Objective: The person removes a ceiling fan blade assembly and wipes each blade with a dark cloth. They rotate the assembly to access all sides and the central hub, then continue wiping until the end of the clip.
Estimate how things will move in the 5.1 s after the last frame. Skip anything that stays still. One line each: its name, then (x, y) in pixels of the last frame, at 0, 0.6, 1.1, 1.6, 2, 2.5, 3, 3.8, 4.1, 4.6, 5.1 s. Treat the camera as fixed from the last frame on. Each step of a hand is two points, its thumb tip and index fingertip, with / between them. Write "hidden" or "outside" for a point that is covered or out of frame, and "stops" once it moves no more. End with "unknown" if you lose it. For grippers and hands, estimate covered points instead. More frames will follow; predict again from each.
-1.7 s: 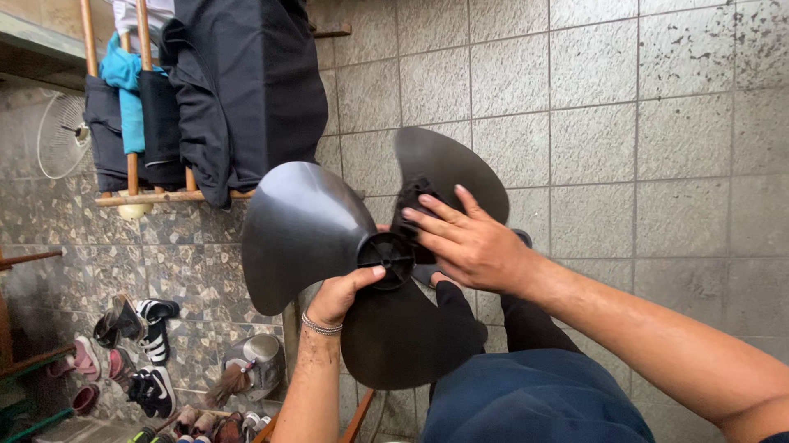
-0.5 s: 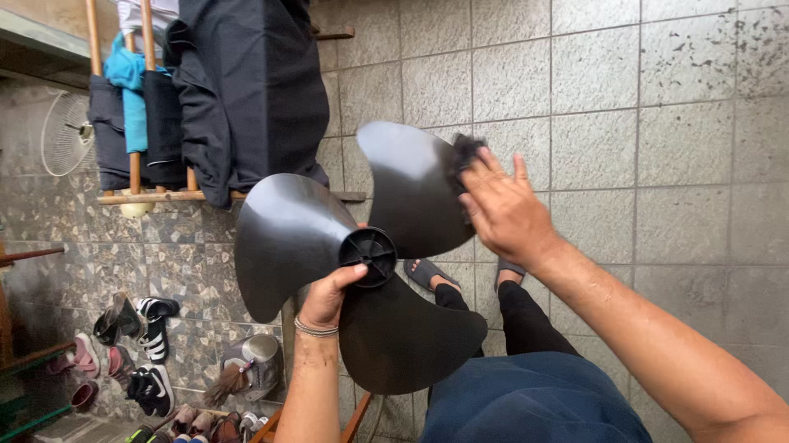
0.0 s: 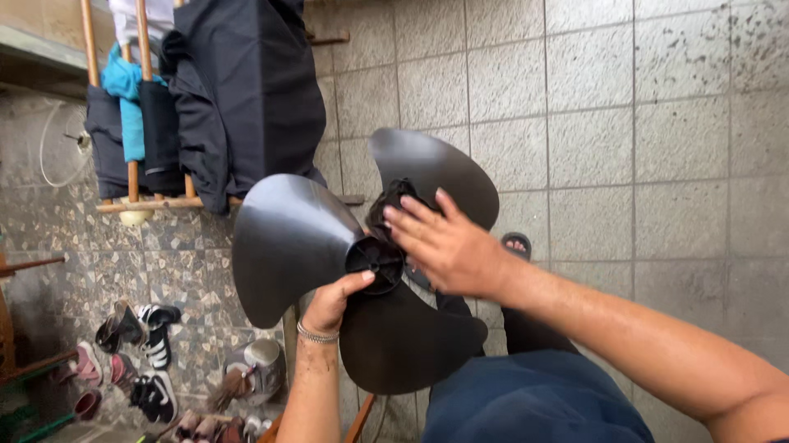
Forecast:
black three-blade fan propeller: (374, 265) (371, 272) (354, 270) (370, 270) (377, 275) (392, 289) (369, 279) (374, 281) (371, 279) (359, 258) (376, 244)
dark wiping cloth: (392, 207) (421, 160) (453, 204) (398, 214) (402, 218) (409, 174) (396, 230) (425, 237) (456, 204) (485, 212) (513, 260)
left hand: (371, 276)/(373, 238) (365, 286)/(369, 252) (347, 286)/(350, 249) (364, 284)/(368, 248) (375, 288)/(380, 251) (386, 299)/(391, 260) (362, 288)/(372, 266) (366, 293)/(378, 266) (365, 292)/(376, 266) (336, 267)/(361, 252) (380, 256)/(400, 239)
right hand: (420, 256)/(407, 231) (428, 199)/(421, 169) (454, 246)/(451, 219) (419, 269)/(408, 243) (425, 267)/(413, 239) (422, 201)/(413, 174) (414, 283)/(398, 260) (449, 281)/(435, 260) (475, 239)/(465, 209) (482, 206)/(470, 205) (508, 249)/(496, 241)

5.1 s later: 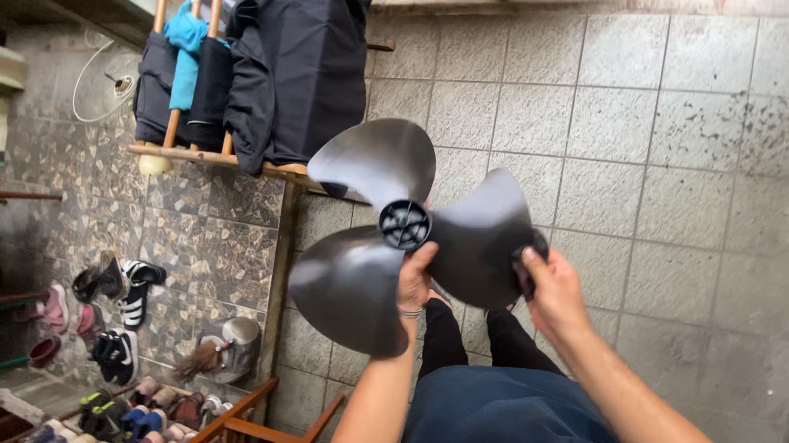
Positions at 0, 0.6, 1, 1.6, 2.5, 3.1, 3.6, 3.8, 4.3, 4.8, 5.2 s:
black three-blade fan propeller: (404, 225) (441, 244) (439, 250) (449, 263) (437, 284) (423, 285) (409, 260) (414, 261) (395, 247) (404, 259) (413, 262)
dark wiping cloth: (530, 263) (541, 143) (476, 165) (467, 163) (466, 176) (471, 204) (428, 206) (451, 233) (459, 222) (455, 180) (443, 196)
left hand: (407, 236)/(427, 226) (439, 249)/(450, 242) (434, 253)/(451, 253) (447, 276)/(451, 242) (441, 304)/(449, 250) (424, 305)/(432, 252) (414, 283)/(429, 270) (413, 280)/(430, 271) (396, 268)/(414, 257) (407, 276)/(422, 268) (413, 277)/(427, 271)
right hand: (528, 252)/(518, 244) (563, 185)/(550, 152) (497, 195)/(478, 170) (496, 203)/(469, 175) (484, 217)/(468, 181) (490, 226)/(474, 193) (459, 258)/(438, 220) (478, 270)/(455, 240) (487, 252)/(464, 226) (479, 222)/(462, 187) (470, 241)/(451, 199)

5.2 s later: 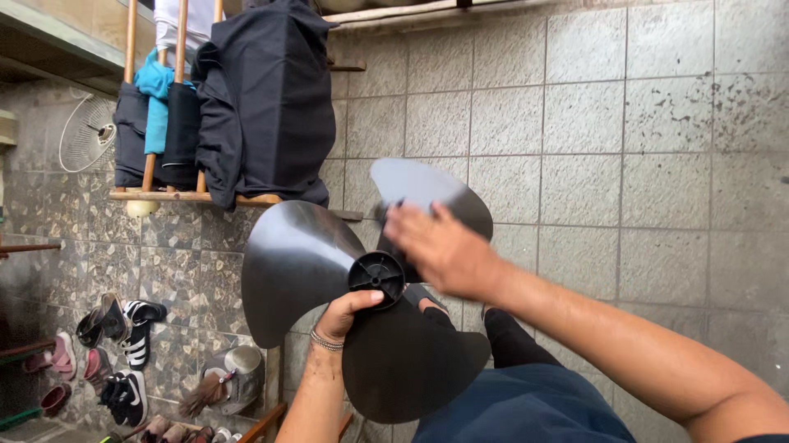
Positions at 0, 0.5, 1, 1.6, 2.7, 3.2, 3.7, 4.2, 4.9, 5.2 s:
black three-blade fan propeller: (376, 281) (368, 286) (361, 284) (350, 281) (372, 283) (354, 296) (382, 292) (411, 292) (436, 282) (426, 272)
dark wiping cloth: (388, 217) (450, 195) (441, 191) (468, 218) (415, 270) (386, 284) (408, 297) (438, 314) (446, 305) (503, 264)
left hand: (376, 296)/(392, 287) (366, 305)/(386, 286) (359, 302)/(370, 269) (354, 302)/(367, 285) (373, 313)/(382, 278) (367, 325)/(347, 275) (387, 319)/(380, 279) (381, 294)/(390, 286) (415, 287)/(423, 266) (408, 276)/(412, 259)
right hand: (420, 257)/(396, 219) (466, 224)/(451, 191) (455, 204)/(441, 182) (473, 237)/(472, 208) (417, 275)/(401, 259) (407, 310)/(391, 287) (429, 304)/(406, 292) (441, 318)/(420, 304) (449, 313)/(442, 303) (503, 273)/(494, 253)

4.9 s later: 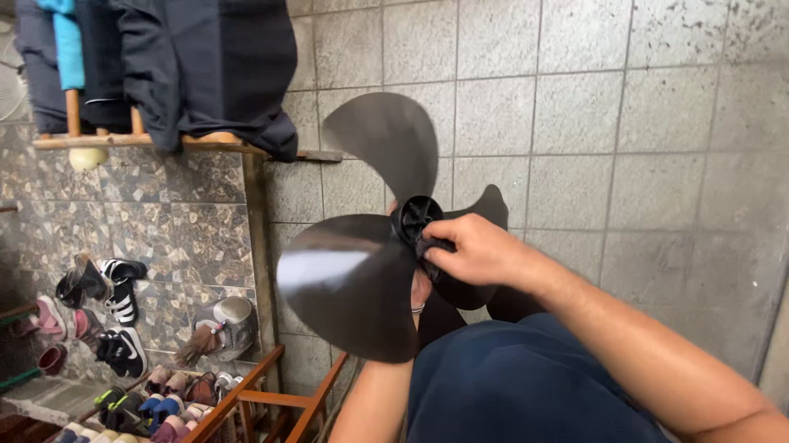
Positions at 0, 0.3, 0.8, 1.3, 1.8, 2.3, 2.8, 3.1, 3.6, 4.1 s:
black three-blade fan propeller: (419, 223) (408, 212) (414, 213) (429, 222) (421, 217) (423, 214) (403, 203) (409, 201) (407, 193) (401, 198)
dark wiping cloth: (432, 249) (498, 198) (434, 214) (467, 255) (447, 219) (450, 230) (464, 221) (445, 237) (441, 229) (494, 205)
left hand: (396, 230)/(404, 205) (388, 218)/(393, 198) (404, 218)/(395, 192) (411, 213)/(407, 186) (399, 215)/(387, 185) (418, 218)/(407, 175) (384, 200)/(379, 170) (394, 196)/(382, 166) (405, 179)/(399, 161) (374, 204)/(386, 189)
right hand: (434, 257)/(427, 246) (498, 209)/(486, 186) (448, 245)/(432, 219) (459, 243)/(448, 236) (455, 237)/(454, 218) (450, 244)/(441, 220) (475, 257)/(457, 227) (438, 261)/(433, 220) (437, 235)/(425, 219) (496, 231)/(485, 203)

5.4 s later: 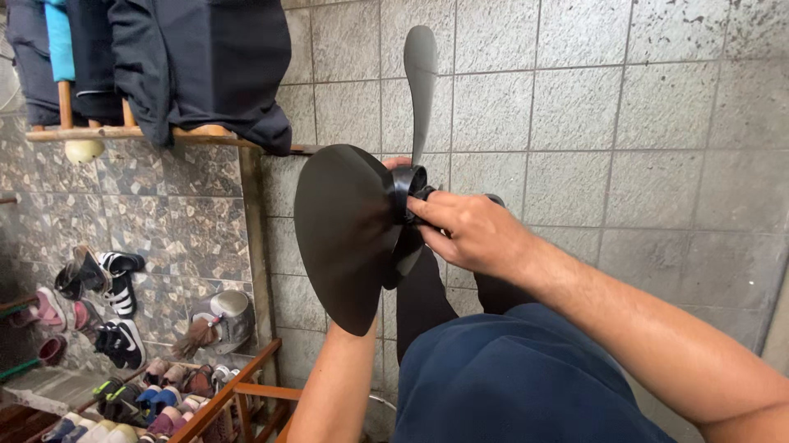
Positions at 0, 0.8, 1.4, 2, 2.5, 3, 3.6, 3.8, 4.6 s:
black three-blade fan propeller: (406, 197) (411, 197) (431, 203) (431, 200) (431, 194) (438, 199) (423, 206) (410, 196) (432, 207)
dark wiping cloth: (422, 207) (499, 183) (460, 195) (462, 194) (456, 203) (451, 209) (508, 239) (541, 194) (456, 213)
left hand: (408, 209)/(415, 182) (387, 186)/(405, 171) (416, 194)/(420, 172) (413, 191)/(429, 186) (395, 191)/(399, 183) (405, 212)/(409, 199) (394, 192)/(404, 184) (386, 184)/(400, 182) (378, 196)/(383, 185)
right hand: (423, 229)/(409, 203) (506, 191)/(499, 164) (461, 200)/(449, 183) (474, 213)/(466, 185) (459, 217)/(450, 195) (463, 220)/(451, 196) (524, 252)/(493, 229) (547, 206)/(529, 187) (464, 228)/(459, 211)

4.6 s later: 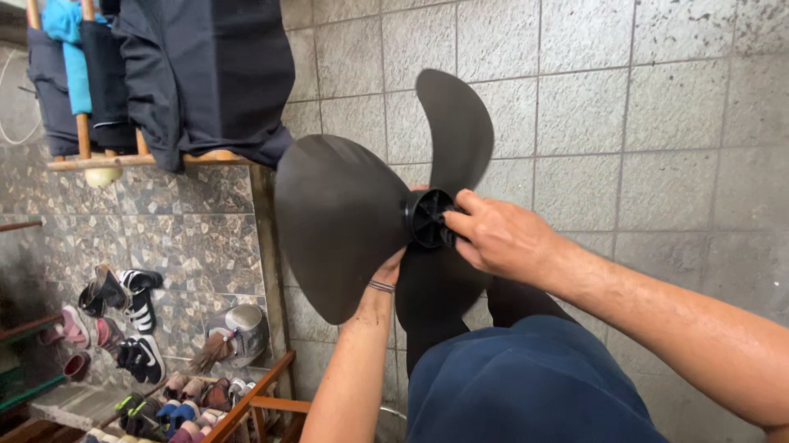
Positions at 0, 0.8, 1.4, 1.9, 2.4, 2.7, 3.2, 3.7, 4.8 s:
black three-blade fan propeller: (430, 218) (434, 218) (439, 231) (447, 224) (455, 226) (450, 220) (425, 205) (445, 208) (405, 194)
dark wiping cloth: (451, 225) (456, 207) (444, 230) (507, 121) (446, 202) (442, 204) (524, 67) (480, 163) (405, 212)
left hand: (376, 209)/(381, 198) (406, 200)/(439, 199) (419, 222)/(427, 211) (416, 207)/(430, 205) (440, 208)/(439, 204) (440, 202)/(443, 201) (413, 192)/(435, 190) (421, 191)/(442, 184) (385, 203)/(382, 179)
right hand: (460, 241)/(454, 224) (469, 216)/(453, 192) (472, 255)/(434, 216) (514, 149)/(483, 124) (455, 210)/(443, 188) (448, 206)/(445, 189) (522, 75)/(507, 58) (476, 168)/(470, 152) (400, 218)/(394, 202)

